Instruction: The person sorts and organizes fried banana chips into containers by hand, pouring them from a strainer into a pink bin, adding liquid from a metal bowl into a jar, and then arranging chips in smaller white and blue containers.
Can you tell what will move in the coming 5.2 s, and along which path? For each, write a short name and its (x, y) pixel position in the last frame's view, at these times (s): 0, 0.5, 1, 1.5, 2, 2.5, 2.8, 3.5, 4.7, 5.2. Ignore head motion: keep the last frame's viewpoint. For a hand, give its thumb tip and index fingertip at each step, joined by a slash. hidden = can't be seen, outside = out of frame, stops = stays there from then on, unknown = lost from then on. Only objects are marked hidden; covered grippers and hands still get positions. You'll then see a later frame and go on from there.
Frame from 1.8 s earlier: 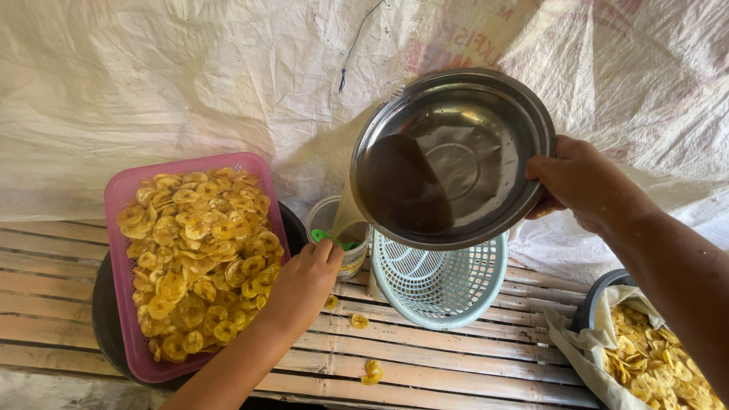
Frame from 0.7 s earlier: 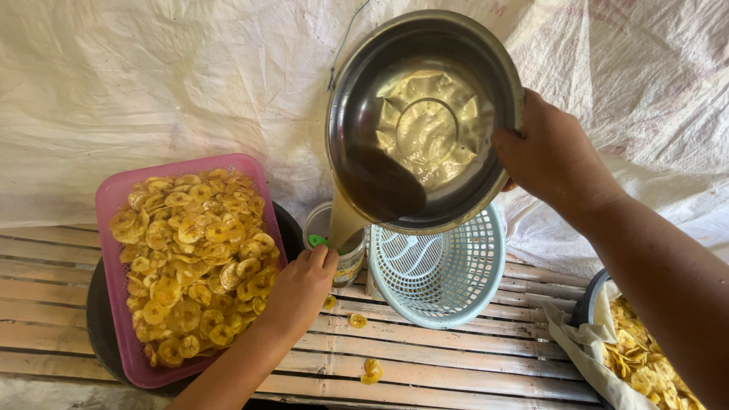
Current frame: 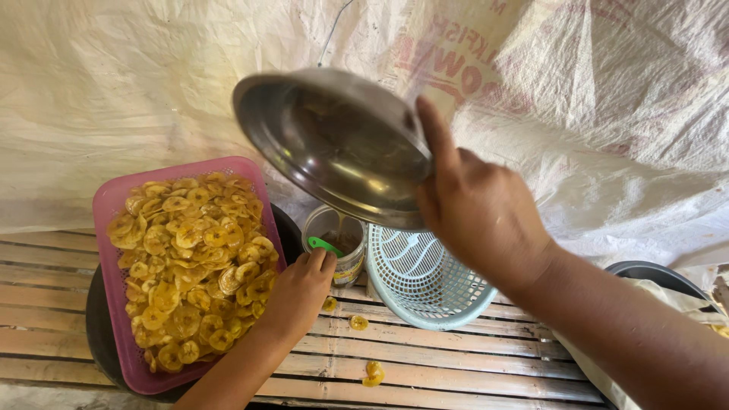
stainless steel bowl: (339, 148) (359, 150) (545, 238) (527, 283) (531, 300) (531, 300) hidden hidden hidden hidden
light blue plastic colander: (427, 273) (427, 273) (427, 273) (427, 273) (439, 247) (542, 291) (528, 288) (571, 283) (495, 298) (492, 293)
white square plastic tub: hidden hidden hidden hidden hidden (421, 261) (416, 260) (498, 242) (566, 266) (563, 281)
clear plastic jar with yellow label: (335, 244) (334, 238) (331, 224) (325, 213) (323, 206) stops
left hand: (320, 280)/(329, 261) (316, 274)/(326, 251) (312, 259)/(324, 238) (309, 240)/(319, 225) (309, 227)/(320, 213) (353, 247)/(340, 229) (372, 260)/(361, 249) (419, 234)/(420, 211) (467, 281)/(455, 250) (466, 283)/(462, 256)
right hand: (429, 174)/(433, 99) (448, 188)/(460, 118) (580, 302)/(567, 297) (527, 321)/(508, 318) (475, 287)/(468, 282) (567, 349)/(566, 347) (554, 341)/(546, 340) (575, 335)/(557, 308) (595, 322)/(626, 296) (594, 344)/(615, 317)

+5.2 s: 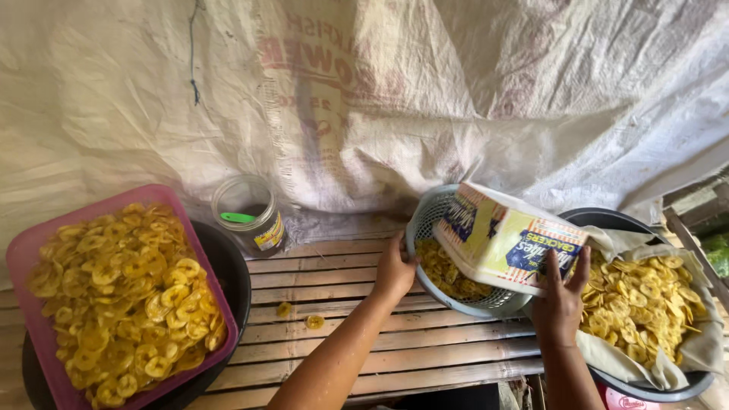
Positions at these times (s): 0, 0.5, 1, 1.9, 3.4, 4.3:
white square plastic tub: (508, 239) (516, 244) (533, 219) (342, 263) (342, 254) (344, 252)
left hand: (417, 260)/(410, 235) (418, 257)/(409, 231) (417, 242)/(399, 220) (294, 274)/(288, 270) (298, 265)/(294, 265) (301, 262)/(299, 265)
right hand: (546, 293)/(554, 263) (551, 278)/(572, 254) (536, 280)/(557, 248) (594, 273)/(601, 266) (542, 270)/(545, 257) (588, 257)/(597, 238)

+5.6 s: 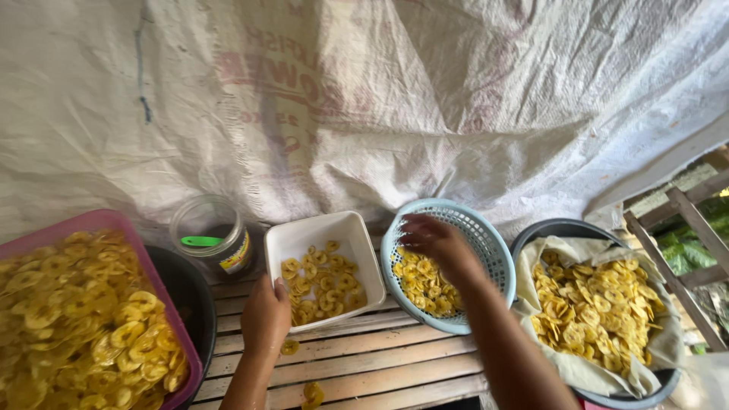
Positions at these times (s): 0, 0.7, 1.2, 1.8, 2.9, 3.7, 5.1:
beige cloth liner: (597, 314) (584, 315) (584, 304) (585, 311) stops
handful of banana chips: hidden hidden hidden hidden hidden (541, 264) (321, 285)
left hand: (280, 281)/(276, 290) (275, 288)/(271, 293) (276, 286)/(271, 293) (279, 287)/(275, 291) (277, 285)/(273, 291) (278, 287)/(275, 294) (192, 219)/(170, 208)
right hand: (415, 232)/(406, 220) (595, 265)/(601, 258) (616, 237)/(628, 243) (525, 275)/(528, 254) (532, 276)/(537, 252) (531, 274)/(540, 255) (323, 241)/(321, 228)

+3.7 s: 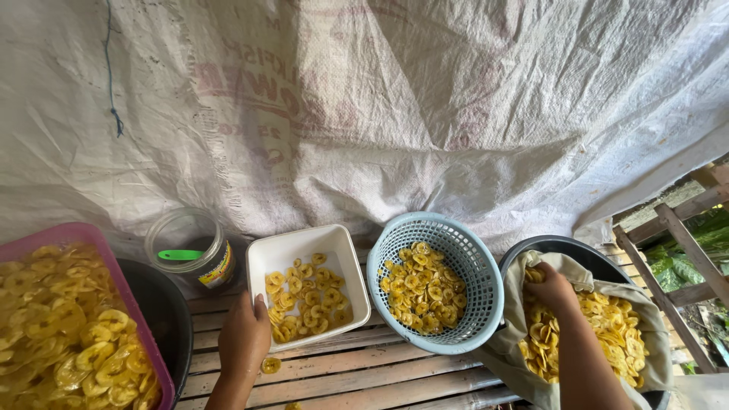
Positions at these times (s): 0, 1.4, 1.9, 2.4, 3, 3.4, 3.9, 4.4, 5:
green measuring scoop: (180, 255) (180, 255) (204, 259) (215, 256) (227, 252) (247, 245) (325, 240) (317, 239) (225, 258)
clear plastic jar with yellow label: (190, 248) (190, 248) (209, 255) (213, 256) (222, 255) (224, 255) (226, 251) (225, 253) (220, 254)
handful of banana chips: (534, 276) (306, 297) hidden hidden hidden hidden hidden hidden hidden
left hand: (261, 297)/(259, 304) (170, 226)/(147, 215) (190, 235)/(188, 226) (196, 236)/(196, 225) (197, 234)/(198, 226) stops
right hand: (523, 286)/(533, 266) (309, 251)/(307, 237) (220, 255)/(197, 250) (216, 263)/(219, 251) (247, 239)/(246, 235) (301, 234)/(296, 235) (377, 243)/(372, 238) (365, 250)/(359, 245) (237, 246)/(232, 241)

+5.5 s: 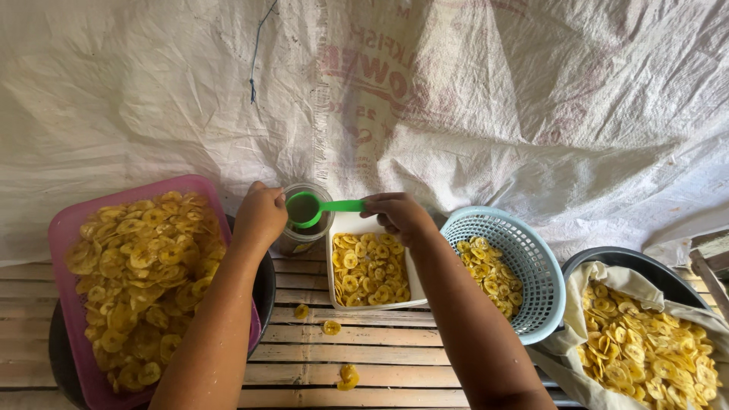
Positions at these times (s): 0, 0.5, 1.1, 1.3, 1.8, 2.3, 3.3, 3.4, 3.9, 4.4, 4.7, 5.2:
white square plastic tub: (374, 261) (374, 261) (374, 261) (374, 261) (374, 261) (374, 261) (374, 261) (378, 264) (381, 253) (386, 248) stops
green measuring scoop: (320, 207) (385, 236) (307, 210) (296, 227) (325, 191) (376, 225) (287, 213) stops
clear plastic jar with yellow label: (302, 221) (303, 218) (301, 219) (295, 221) (294, 221) (290, 220) (276, 214) stops
left hand: (281, 195)/(281, 192) (282, 195)/(281, 192) (279, 197)/(280, 194) (275, 197)/(276, 192) (268, 196)/(269, 193) (264, 194)/(265, 191) (326, 250)/(314, 228) (334, 266)/(316, 246) (333, 260)/(330, 255) (332, 257)/(328, 238) (335, 266)/(329, 243) (335, 259)/(331, 241)
right hand: (368, 205)/(363, 203) (423, 244)/(418, 237) (329, 205)/(323, 203) (310, 213)/(305, 214) (378, 188)/(372, 187) (406, 228)/(401, 223) (427, 260)/(428, 246) (425, 256)/(429, 245) (424, 265)/(437, 240) (434, 264)/(445, 230) (438, 273)/(447, 239) (438, 273)/(446, 240)

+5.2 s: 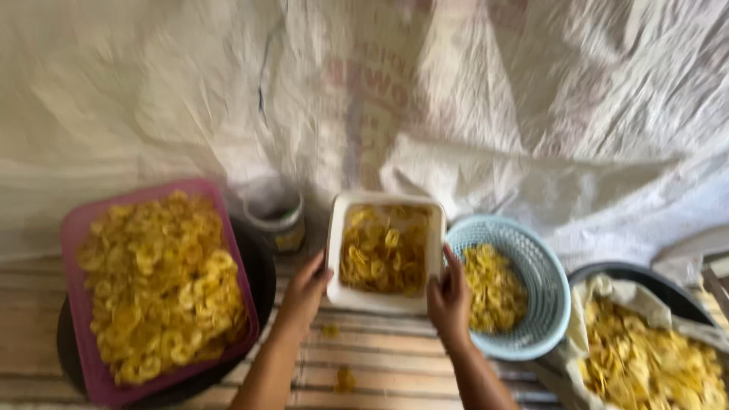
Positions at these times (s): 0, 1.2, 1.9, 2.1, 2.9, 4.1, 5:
white square plastic tub: (385, 252) (384, 256) (381, 264) (379, 268) (383, 262) (379, 254) (388, 253)
left hand: (332, 266)/(330, 248) (329, 264)/(323, 246) (329, 282)/(323, 266) (329, 289)/(325, 273) (330, 280)/(325, 264) (332, 276)/(329, 261) (331, 263)/(326, 245)

